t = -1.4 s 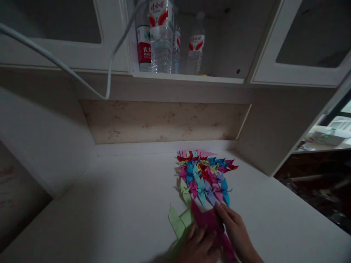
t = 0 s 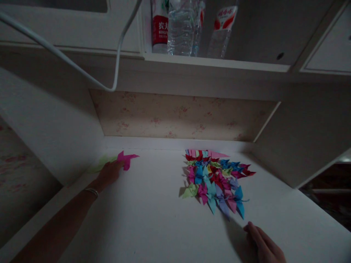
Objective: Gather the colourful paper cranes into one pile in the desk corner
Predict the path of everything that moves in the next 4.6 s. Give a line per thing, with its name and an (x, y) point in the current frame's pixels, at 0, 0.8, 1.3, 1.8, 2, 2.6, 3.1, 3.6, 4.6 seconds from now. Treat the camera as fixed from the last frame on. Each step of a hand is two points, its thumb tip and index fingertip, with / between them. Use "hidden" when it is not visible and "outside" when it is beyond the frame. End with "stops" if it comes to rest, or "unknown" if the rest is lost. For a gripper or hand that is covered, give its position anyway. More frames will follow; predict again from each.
magenta paper pinwheel: (126, 159) (123, 161) (123, 161) (123, 161) (123, 161) (113, 155) stops
bunch of pastel and magenta paper cranes: (211, 194) (210, 196) (181, 200) (154, 193) (155, 193) (131, 159) (124, 164) stops
left hand: (117, 171)/(127, 165) (198, 207)/(197, 185) (179, 225)/(182, 197) (153, 213)/(162, 197) (163, 208)/(171, 196) (132, 166)/(135, 160) (129, 185)/(133, 175) (132, 196)/(135, 192) (132, 202)/(139, 201)

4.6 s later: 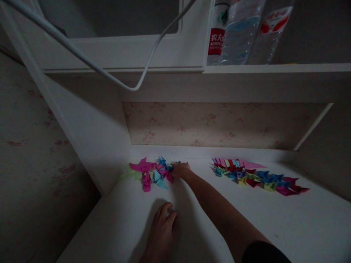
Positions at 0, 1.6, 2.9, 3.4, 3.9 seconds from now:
bunch of blue, yellow and green paper cranes: (250, 178) (250, 178) (212, 171) (204, 173) (189, 177)
bunch of blue, red and magenta paper cranes: (286, 185) (284, 185) (272, 176) stops
right hand: (172, 170)/(174, 165) (293, 181)/(288, 178) (205, 176)/(207, 162) (199, 172)/(198, 168) (185, 181)/(183, 175)

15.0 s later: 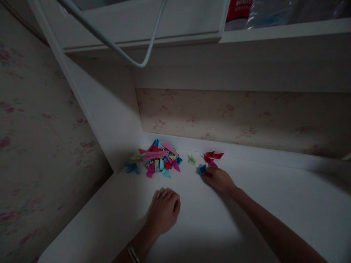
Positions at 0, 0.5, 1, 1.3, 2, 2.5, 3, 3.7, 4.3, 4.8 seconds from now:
bunch of pastel and magenta paper cranes: (160, 164) (160, 164) (160, 164) (160, 164) (155, 165) (168, 162) (168, 160) (158, 156) (162, 156) (164, 158)
bunch of blue, yellow and green paper cranes: (171, 156) (171, 156) (171, 156) (171, 156) (162, 149) (157, 146) (162, 145) (172, 152) (180, 154) (178, 157)
stack of pink folded papers: (154, 153) (154, 153) (154, 153) (154, 153) (145, 158) (157, 153) (159, 154) (156, 155) (153, 156) (156, 154)
bunch of blue, red and magenta paper cranes: (206, 172) (169, 161) (169, 161) (169, 161) hidden hidden hidden hidden hidden hidden
red and magenta paper cranes: (212, 159) (212, 159) (213, 160) (182, 154) (178, 156) (182, 159) (187, 152) (202, 148) stops
small light green paper crane: (191, 159) (191, 159) (191, 159) (182, 160) hidden hidden hidden hidden hidden hidden
left hand: (178, 201)/(179, 204) (177, 200)/(179, 202) (177, 200)/(179, 202) (177, 199)/(179, 203) (177, 201)/(178, 201) (176, 200)/(177, 203) (188, 168)/(195, 163) (164, 151)/(163, 146) (179, 162)/(179, 156) unknown
right hand: (205, 176)/(205, 175) (164, 134)/(166, 131) (221, 152)/(221, 156) (182, 150)/(184, 148) (154, 168)/(148, 160) (177, 149)/(174, 142) (211, 195)/(207, 196) (210, 191)/(206, 193) stops

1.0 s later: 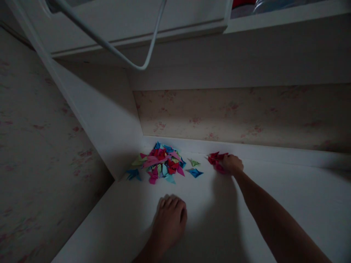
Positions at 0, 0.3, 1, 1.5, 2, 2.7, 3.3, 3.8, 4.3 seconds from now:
bunch of pastel and magenta paper cranes: (161, 169) (161, 169) (157, 171) (170, 166) (170, 164) (160, 161) (164, 161) (166, 163) (169, 164)
bunch of blue, yellow and green paper cranes: (174, 159) (174, 159) (165, 155) (159, 151) (163, 150) (173, 156) (183, 158) (181, 161) (181, 161)
stack of pink folded papers: (155, 159) (155, 159) (147, 164) (158, 158) (161, 158) (158, 160) (154, 162) (158, 160) (161, 158)
red and magenta paper cranes: (218, 161) (185, 157) (181, 159) (185, 163) (190, 157) (207, 153) stops
small light green paper crane: (194, 162) (185, 164) hidden hidden hidden hidden hidden hidden hidden
left hand: (183, 209)/(185, 211) (183, 208)/(185, 212) (182, 210)/(184, 210) (182, 209)/(183, 212) (193, 172)/(199, 166) (166, 155)/(165, 149) (183, 166)/(182, 160) unknown
right hand: (225, 153)/(226, 157) (184, 152)/(186, 151) (156, 174)/(149, 166) (179, 152)/(176, 145) (219, 202)/(215, 202) (218, 197)/(214, 199) (219, 198)/(215, 200) (220, 198)/(215, 200) (223, 198)/(218, 199)

